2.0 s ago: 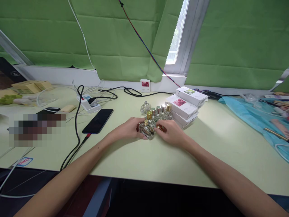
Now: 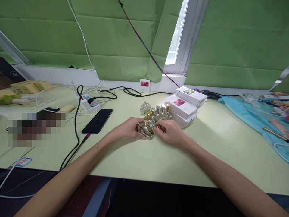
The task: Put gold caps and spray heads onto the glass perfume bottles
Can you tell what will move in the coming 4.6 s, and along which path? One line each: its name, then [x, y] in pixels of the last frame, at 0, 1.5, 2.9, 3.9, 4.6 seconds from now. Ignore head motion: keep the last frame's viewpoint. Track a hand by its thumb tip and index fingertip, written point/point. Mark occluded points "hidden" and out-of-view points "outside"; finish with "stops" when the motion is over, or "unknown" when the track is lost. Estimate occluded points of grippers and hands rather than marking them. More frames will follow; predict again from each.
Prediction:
oval clear glass perfume bottle: [145, 131] [147, 131] [147, 131] [152, 135] [151, 135]
gold cap: [161, 128] [162, 126] [160, 120] [157, 121] [153, 125]
left hand: [148, 139]/[148, 130] [139, 127]/[140, 127] [139, 124]/[141, 126] [145, 128]/[145, 132] [146, 128]/[147, 131]
right hand: [155, 128]/[156, 131] [156, 125]/[155, 128] [158, 121]/[154, 117] [155, 123]/[151, 118] [152, 127]/[147, 123]

